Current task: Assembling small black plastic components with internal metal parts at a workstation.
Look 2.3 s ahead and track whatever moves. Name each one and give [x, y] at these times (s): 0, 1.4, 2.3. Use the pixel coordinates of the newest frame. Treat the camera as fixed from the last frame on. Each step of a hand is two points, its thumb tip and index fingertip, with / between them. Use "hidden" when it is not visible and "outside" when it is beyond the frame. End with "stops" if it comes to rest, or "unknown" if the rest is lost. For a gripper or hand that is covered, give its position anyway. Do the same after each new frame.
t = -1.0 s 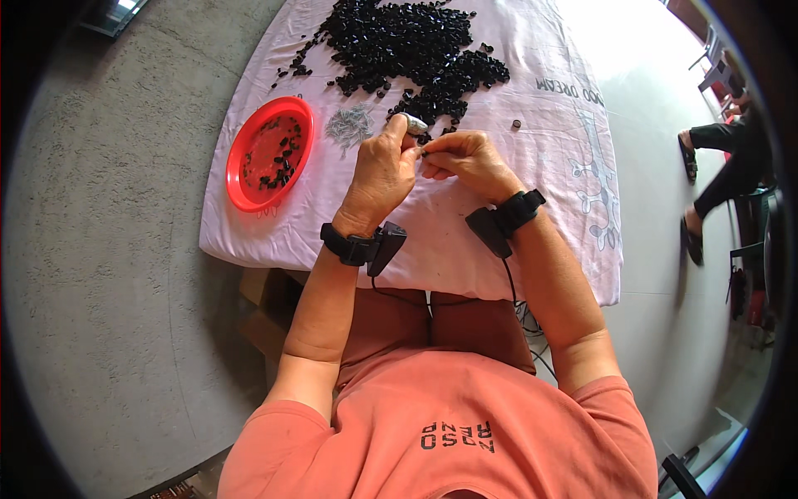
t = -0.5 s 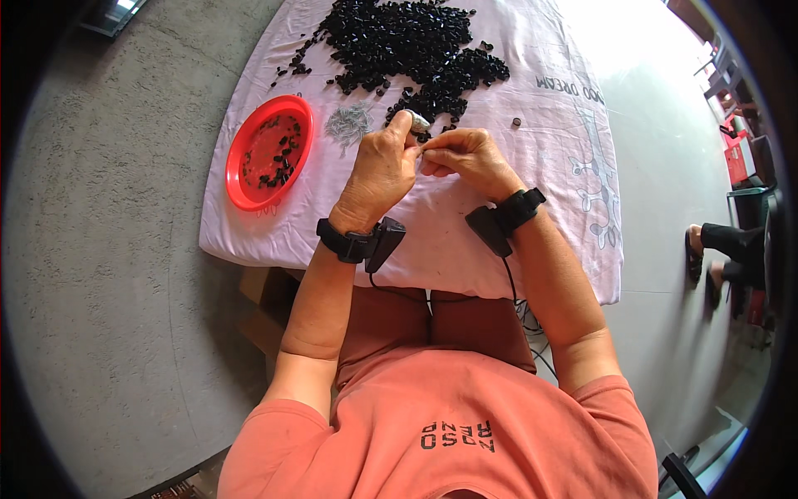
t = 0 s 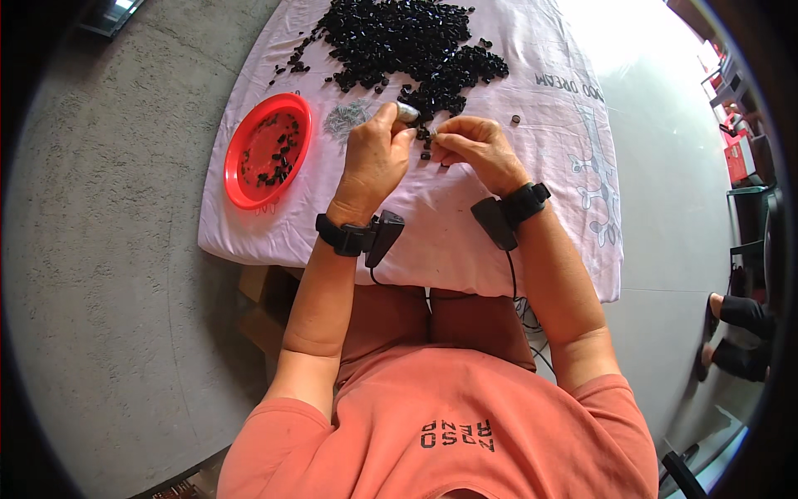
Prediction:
small black plastic component: [425, 155] [398, 140] [419, 136]
left hand: [414, 133]/[412, 119] [403, 145]/[400, 129] [407, 139]/[411, 128]

